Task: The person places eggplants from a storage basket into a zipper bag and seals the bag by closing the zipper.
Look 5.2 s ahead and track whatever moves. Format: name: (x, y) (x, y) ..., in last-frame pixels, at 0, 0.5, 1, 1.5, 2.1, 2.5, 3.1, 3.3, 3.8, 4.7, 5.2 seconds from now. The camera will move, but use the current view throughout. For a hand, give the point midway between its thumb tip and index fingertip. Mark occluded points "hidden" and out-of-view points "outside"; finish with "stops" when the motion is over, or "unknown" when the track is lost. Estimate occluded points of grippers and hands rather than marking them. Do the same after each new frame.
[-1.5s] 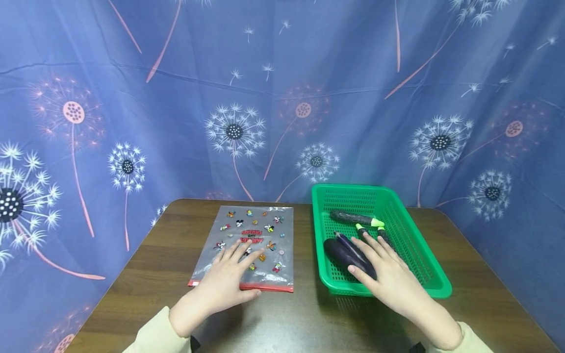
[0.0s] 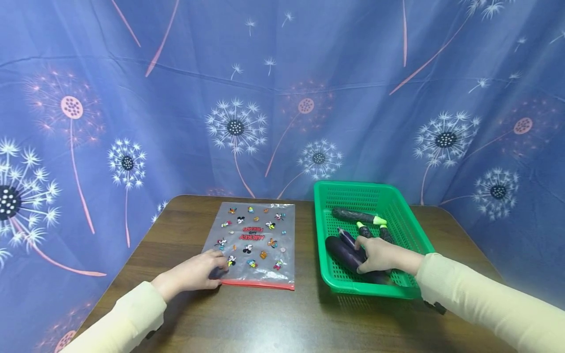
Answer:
clear cartoon-print zipper bag with red zipper: (249, 243) (249, 243) (248, 243) (249, 243) (249, 241) (249, 241) (252, 238) (252, 237) stops
thick purple eggplant with green stem: (354, 261) (354, 261) (355, 261) (359, 259) (363, 254) (363, 246) (359, 236) (353, 233) (341, 227) (309, 236) (296, 244)
left hand: (226, 281) (222, 284) (220, 281) (219, 281) (219, 275) (218, 267) (223, 255) (222, 253) (226, 246) (228, 242) (231, 243)
right hand: (362, 262) (363, 266) (366, 265) (369, 261) (373, 255) (373, 247) (368, 237) (363, 234) (351, 229) (321, 239) (307, 247)

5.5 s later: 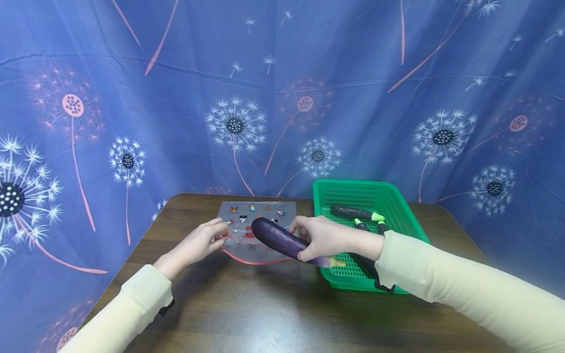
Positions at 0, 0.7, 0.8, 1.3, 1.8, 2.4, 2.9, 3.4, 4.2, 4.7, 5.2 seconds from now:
thick purple eggplant with green stem: (289, 244) (272, 261) (270, 261) (261, 262) (261, 264) (254, 267) (255, 271) (257, 272) (257, 271) (254, 269) (251, 268)
right hand: (300, 248) (283, 264) (281, 265) (271, 266) (269, 266) (261, 272) (262, 276) (265, 278) (272, 282) (268, 280) (261, 275)

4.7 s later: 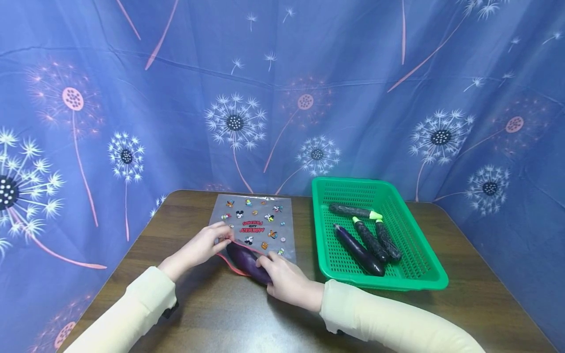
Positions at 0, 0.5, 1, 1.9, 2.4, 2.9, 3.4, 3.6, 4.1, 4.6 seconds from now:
clear cartoon-print zipper bag with red zipper: (251, 230) (248, 230) (255, 230) (262, 232) stops
thick purple eggplant with green stem: (254, 268) (251, 266) (250, 264) (252, 263) (252, 261) (251, 259) (250, 258) (249, 257) (248, 254) (246, 251)
left hand: (236, 243) (236, 244) (244, 245) (249, 244) stops

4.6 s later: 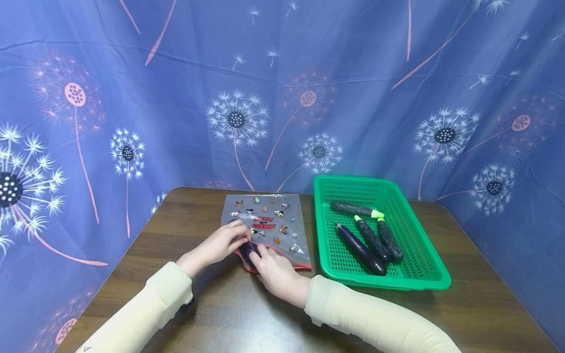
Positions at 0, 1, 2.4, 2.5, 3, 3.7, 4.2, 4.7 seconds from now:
thick purple eggplant with green stem: (247, 249) (247, 247) (242, 234) stops
right hand: (261, 269) (268, 272) (259, 260) (259, 262) (261, 267) (283, 260) (318, 239) (344, 226)

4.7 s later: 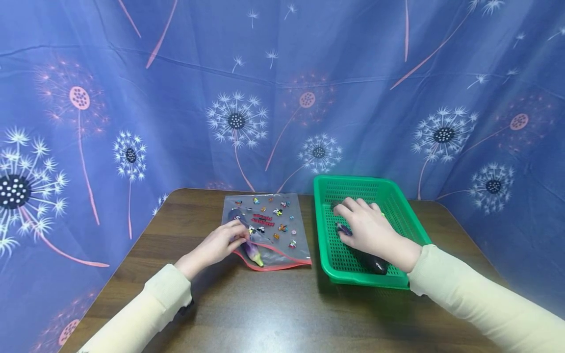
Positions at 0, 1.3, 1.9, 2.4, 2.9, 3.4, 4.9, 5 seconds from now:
slim dark purple eggplant: (363, 249) (360, 248) (358, 251) (357, 250) (355, 248) (356, 248) (355, 221) (355, 218)
right hand: (345, 226) (363, 254) (364, 259) (364, 258) (364, 254) (367, 255) (369, 229) (368, 226)

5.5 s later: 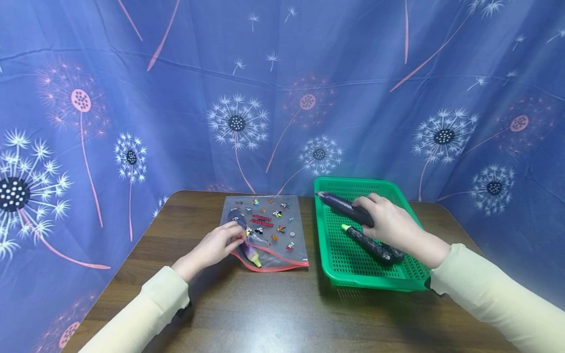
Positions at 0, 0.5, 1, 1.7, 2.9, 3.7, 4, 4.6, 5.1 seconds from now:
slim dark purple eggplant: (351, 211) (342, 209) (330, 211) (310, 229) (278, 267) (279, 273) (279, 272) (274, 269) (271, 265)
right hand: (366, 218) (356, 216) (346, 219) (326, 239) (296, 279) (295, 286) (294, 285) (288, 278) (285, 277)

